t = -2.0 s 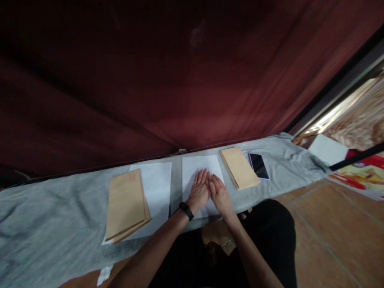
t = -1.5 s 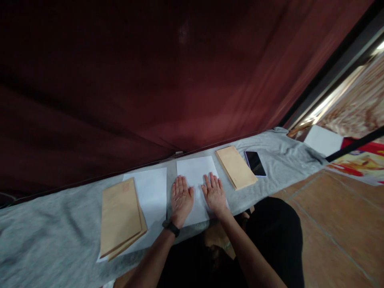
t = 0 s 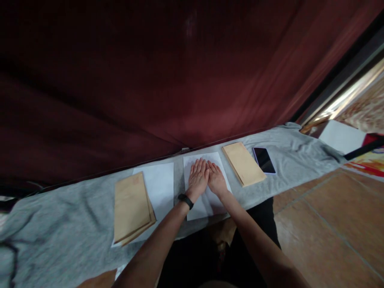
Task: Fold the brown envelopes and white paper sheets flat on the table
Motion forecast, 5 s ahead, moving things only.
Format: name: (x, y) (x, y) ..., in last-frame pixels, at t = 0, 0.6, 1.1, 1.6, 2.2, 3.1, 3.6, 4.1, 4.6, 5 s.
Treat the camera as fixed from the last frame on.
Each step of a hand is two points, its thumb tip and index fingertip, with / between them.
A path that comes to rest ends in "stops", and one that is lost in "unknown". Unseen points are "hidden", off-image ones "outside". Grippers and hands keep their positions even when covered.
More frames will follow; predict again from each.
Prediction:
white paper sheet: (205, 183) (205, 183) (205, 183) (205, 183) (205, 184) (207, 198) (207, 188) (204, 183) (204, 180) (204, 179)
left hand: (206, 171)/(204, 161) (196, 170)/(191, 162) (204, 197)/(202, 184) (200, 208)/(194, 192) (201, 220)/(204, 206) (191, 231)/(195, 221) (189, 205)/(189, 208) (187, 192)/(186, 198) (186, 186)/(185, 188) (186, 180)/(184, 182)
right hand: (208, 174)/(206, 164) (208, 164)/(210, 156) (209, 197)/(207, 185) (221, 199)/(222, 186) (227, 214)/(224, 198) (235, 214)/(231, 212) (232, 196)/(234, 203) (225, 184)/(226, 186) (223, 177)/(225, 179) (222, 172)/(224, 173)

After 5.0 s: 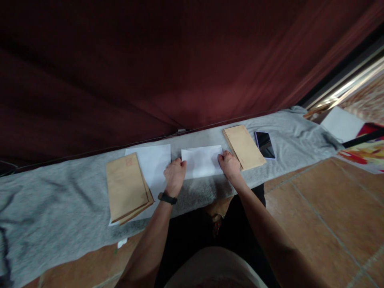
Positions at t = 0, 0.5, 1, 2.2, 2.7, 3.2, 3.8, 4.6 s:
left hand: (184, 163)/(181, 165) (184, 160)/(181, 163) (183, 160)/(180, 163) (198, 167)/(197, 154) (199, 165)/(196, 154) (199, 164)/(192, 154) (200, 163)/(194, 152) (192, 167)/(186, 157)
right hand: (221, 156)/(223, 157) (219, 154)/(221, 148) (203, 166)/(205, 155) (193, 160)/(193, 152) (205, 158)/(209, 149) (212, 161)/(217, 150) (212, 161)/(217, 150) (203, 175)/(204, 163)

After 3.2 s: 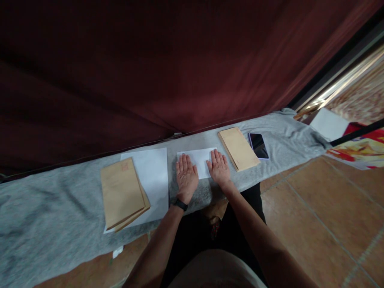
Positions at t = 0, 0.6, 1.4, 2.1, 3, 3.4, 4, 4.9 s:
white paper sheet: (199, 164) (199, 164) (199, 164) (200, 164) (198, 164) (202, 162) (202, 173) (200, 175)
left hand: (195, 167)/(189, 156) (196, 165)/(190, 155) (189, 169)/(182, 159) (200, 177)/(197, 165) (184, 174)/(178, 167) (200, 174)/(197, 163) (186, 186)/(178, 171) (207, 179)/(205, 167)
right hand: (208, 163)/(213, 152) (208, 163)/(212, 152) (200, 177)/(200, 165) (213, 178)/(218, 166) (214, 179)/(218, 167) (208, 177)/(206, 165) (211, 186)/(206, 190) (205, 187)/(202, 174)

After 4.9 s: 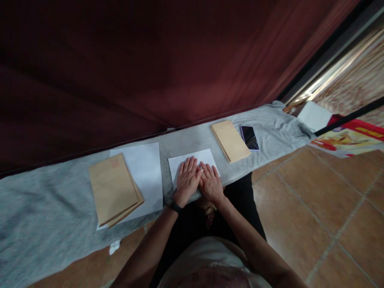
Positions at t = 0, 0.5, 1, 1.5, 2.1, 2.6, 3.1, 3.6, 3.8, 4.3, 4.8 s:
left hand: (200, 172)/(197, 160) (189, 164)/(184, 154) (196, 173)/(195, 161) (192, 169)/(191, 159) (185, 169)/(180, 158) (197, 176)/(194, 164) (192, 177)/(189, 164) (192, 179)/(190, 166) (192, 180)/(189, 168) (191, 180)/(189, 169) (196, 184)/(197, 172)
right hand: (198, 179)/(196, 168) (202, 177)/(203, 166) (197, 170)/(198, 161) (194, 167)/(194, 157) (200, 165)/(204, 154) (201, 165)/(204, 154) (204, 167)/(208, 157) (198, 177)/(199, 165) stops

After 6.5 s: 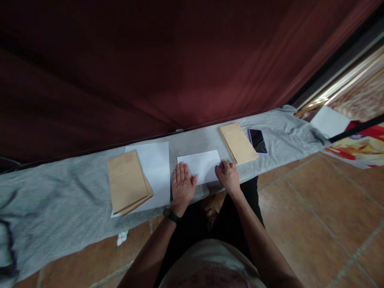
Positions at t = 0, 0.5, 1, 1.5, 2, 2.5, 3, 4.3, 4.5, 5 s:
left hand: (195, 177)/(186, 164) (192, 177)/(184, 164) (176, 180)/(174, 168) (208, 183)/(211, 173) (207, 171)/(207, 160) (197, 173)/(196, 161) (182, 189)/(192, 179) (188, 173)/(188, 177) (188, 172)/(187, 175) (187, 169)/(186, 172)

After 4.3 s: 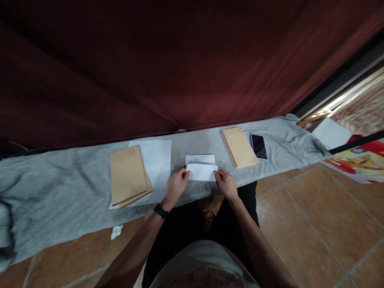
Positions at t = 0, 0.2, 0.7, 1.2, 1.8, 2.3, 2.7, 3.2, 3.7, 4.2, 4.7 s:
left hand: (188, 172)/(187, 176) (188, 171)/(187, 174) (188, 168)/(186, 170) (188, 164)/(185, 167) (188, 162)/(184, 166) (188, 162)/(185, 165) (188, 162)/(184, 165) (206, 171)/(202, 161) (200, 170)/(194, 159) (196, 172)/(193, 160) (200, 171)/(193, 160)
right hand: (215, 172)/(215, 178) (214, 171)/(216, 175) (213, 167)/(216, 171) (212, 162)/(216, 164) (213, 161)/(216, 164) (193, 173)/(193, 163) (193, 177)/(197, 165) (199, 178)/(199, 165) (210, 170)/(212, 159) (199, 171)/(200, 160) (202, 168)/(202, 158)

